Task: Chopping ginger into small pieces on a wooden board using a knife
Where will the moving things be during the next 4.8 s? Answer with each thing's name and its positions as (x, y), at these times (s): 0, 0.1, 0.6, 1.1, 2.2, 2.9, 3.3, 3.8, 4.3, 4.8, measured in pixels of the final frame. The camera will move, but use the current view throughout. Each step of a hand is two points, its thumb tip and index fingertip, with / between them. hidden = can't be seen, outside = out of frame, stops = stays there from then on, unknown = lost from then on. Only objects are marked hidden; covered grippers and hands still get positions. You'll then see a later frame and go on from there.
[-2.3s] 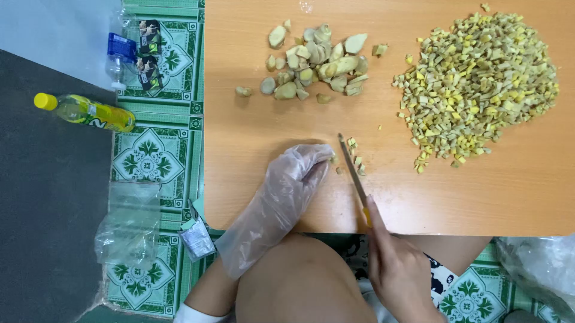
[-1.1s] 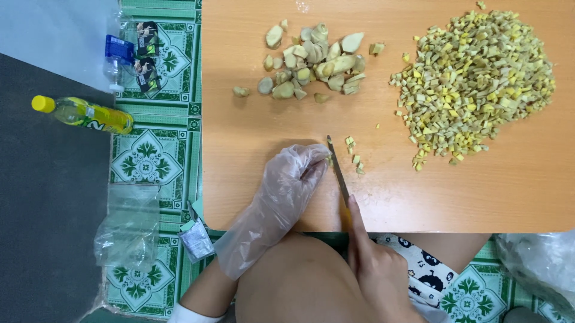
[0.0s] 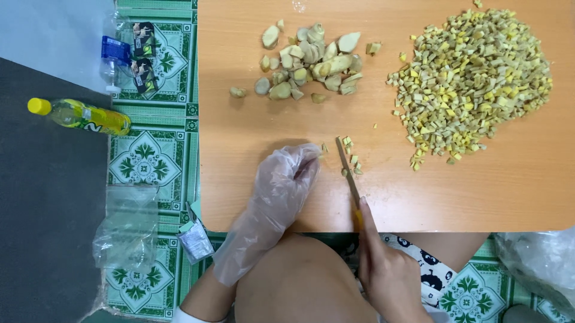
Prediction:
yellow-handled knife: (355, 197) (355, 197) (339, 198) (335, 186) (426, 174) (368, 212) (367, 192) (428, 175) (425, 186) (417, 190)
small batch of ginger bits: (338, 157) (338, 157) (337, 157) (338, 158) (348, 158) (350, 157) (354, 154) (427, 139) hidden hidden
oval ginger slice: (280, 91) (280, 91) (280, 91) (280, 91) (280, 91) (280, 91) (280, 91) (280, 91) (280, 91) (291, 83)
left hand: (315, 164)/(316, 151) (315, 166)/(315, 154) (314, 165)/(316, 151) (317, 162)/(319, 151) (323, 179)/(348, 153) (299, 150)/(301, 123) (290, 157)/(295, 131) (291, 155)/(295, 134) (284, 136)/(287, 117) (290, 95)/(283, 73)
right hand: (367, 241)/(371, 201) (366, 238)/(370, 198) (354, 243)/(352, 200) (351, 229)/(347, 185) (467, 191)/(450, 164) (399, 238)/(392, 213) (384, 214)/(390, 200) (438, 203)/(445, 206) (437, 218)/(443, 211) (430, 224)/(437, 215)

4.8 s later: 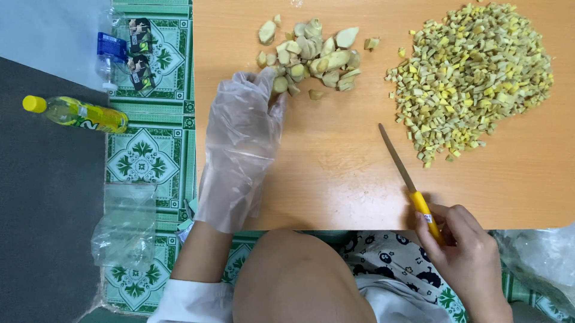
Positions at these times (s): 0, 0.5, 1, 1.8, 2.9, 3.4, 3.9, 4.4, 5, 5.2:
oval ginger slice: (279, 84) (265, 76) (265, 71) (287, 98) (286, 91) (276, 74) (277, 76) (258, 91) (252, 96) (252, 96)
small ginger slice: (266, 71) (264, 65) (262, 62) hidden hidden (270, 79) (273, 79) (275, 88) (295, 104) (308, 123)
left hand: (279, 96)/(271, 74) (244, 78)/(261, 71) (240, 74)/(254, 67) (253, 63)/(266, 68) (285, 96)/(292, 75) (282, 83)/(276, 57) (287, 92)/(282, 61) (278, 94)/(281, 87) (301, 134)/(303, 104) (321, 179)/(343, 157)

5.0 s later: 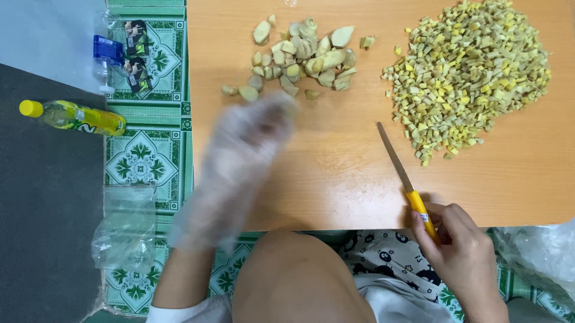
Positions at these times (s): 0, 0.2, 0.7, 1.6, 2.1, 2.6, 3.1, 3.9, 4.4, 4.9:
yellow-handled knife: (410, 188) (407, 190) (407, 193) (370, 209) (361, 210) (359, 205) (368, 216) (357, 213) (356, 214) (354, 210)
small ginger slice: (286, 104) (300, 123) (329, 162) (325, 168) (325, 169) (334, 171) stops
left hand: (293, 134)/(295, 104) (315, 179)/(338, 156) (328, 174)/(331, 149) (320, 178)/(318, 161) (319, 178)/(320, 163) (331, 182)/(335, 167) (334, 181)/(340, 166) (331, 181)/(333, 166) (332, 181)/(335, 162) (334, 178)/(336, 162)
right hand: (420, 221)/(427, 212) (419, 222)/(425, 212) (412, 223)/(425, 214) (385, 243)/(382, 205) (377, 246)/(371, 207) (369, 246)/(364, 204) (377, 264)/(380, 216) (371, 260)/(369, 217) (370, 264)/(366, 219) (364, 256)/(363, 213)

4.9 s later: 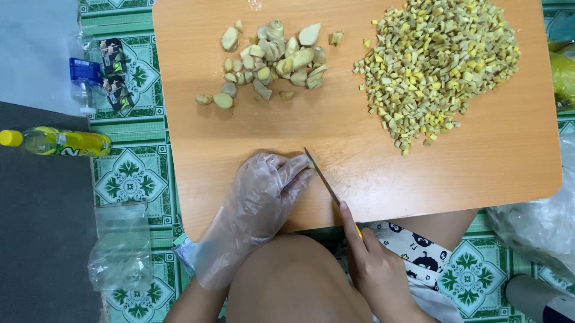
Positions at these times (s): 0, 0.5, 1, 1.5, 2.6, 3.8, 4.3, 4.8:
yellow-handled knife: (339, 204) (343, 210) (339, 207) (338, 207) (373, 173) (374, 173) (371, 184) (378, 184)
small ginger slice: (311, 165) (311, 164) (309, 168) (310, 163) hidden (333, 138) (333, 138) (325, 135)
left hand: (309, 174)/(309, 159) (309, 176)/(309, 160) (300, 177)/(300, 162) (304, 179)/(305, 162) (359, 104)/(355, 32) (333, 57)/(346, 23) (284, 131)/(282, 154) (315, 160)/(321, 146)
right hand: (354, 249)/(348, 206) (364, 260)/(353, 214) (355, 255)/(350, 212) (356, 260)/(347, 212) (380, 198)/(383, 165) (366, 209)/(384, 182) (386, 216)/(397, 186) (394, 218)/(386, 176)

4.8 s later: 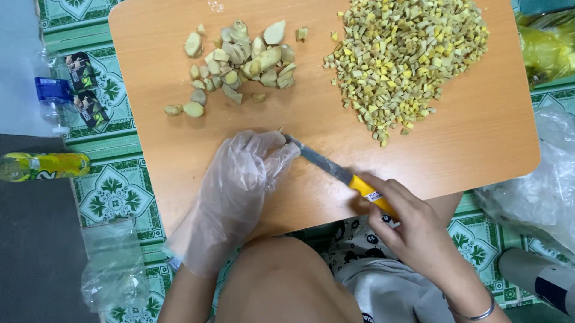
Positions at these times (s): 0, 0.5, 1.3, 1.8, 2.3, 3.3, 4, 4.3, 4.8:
yellow-handled knife: (349, 179) (357, 179) (355, 181) (333, 179) (321, 182) (325, 189) (313, 182) (312, 179) (322, 183)
left hand: (281, 163)/(286, 149) (283, 161)/(293, 147) (284, 156)/(283, 137) (282, 162)/(280, 139) (285, 159)/(283, 148) (284, 161)/(286, 150) (281, 163)/(283, 149) (280, 162)/(282, 149) (278, 164)/(281, 155)
right hand: (369, 212)/(357, 171) (373, 214)/(372, 174) (372, 219)/(370, 178) (347, 212)/(344, 171) (340, 221)/(332, 177) (346, 232)/(339, 187) (332, 219)/(324, 177) (335, 219)/(322, 175) (342, 226)/(335, 180)

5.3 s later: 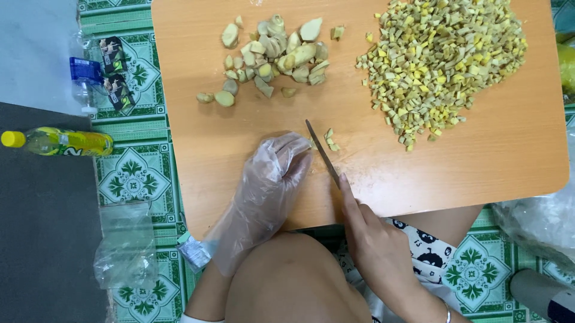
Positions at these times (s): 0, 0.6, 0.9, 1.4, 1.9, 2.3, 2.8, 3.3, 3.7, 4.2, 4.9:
yellow-handled knife: (337, 179) (335, 180) (336, 180) (333, 176) (350, 185) (338, 189) (333, 184) (334, 186) (357, 186) (363, 177) (401, 173)
small ginger slice: (322, 142) (320, 143) (320, 143) (327, 141) (327, 143) (326, 144) (329, 143) (330, 144) (345, 133) (350, 132) hidden
left hand: (307, 160)/(306, 143) (308, 161)/(306, 138) (306, 161)/(303, 121) (305, 168)/(317, 137) (308, 158)/(311, 145) (304, 160)/(304, 144) (309, 159)/(313, 148) (308, 159)/(313, 147) (287, 160)/(301, 128) (268, 146)/(270, 121) (242, 113)/(229, 90)
right hand: (356, 220)/(350, 176) (353, 221)/(347, 176) (356, 220)/(345, 174) (359, 217)/(341, 173) (368, 223)/(362, 183) (356, 228)/(351, 186) (355, 228)/(344, 185) (355, 228)/(346, 183) (372, 222)/(377, 182) (373, 205)/(379, 169) (413, 202)/(420, 167)

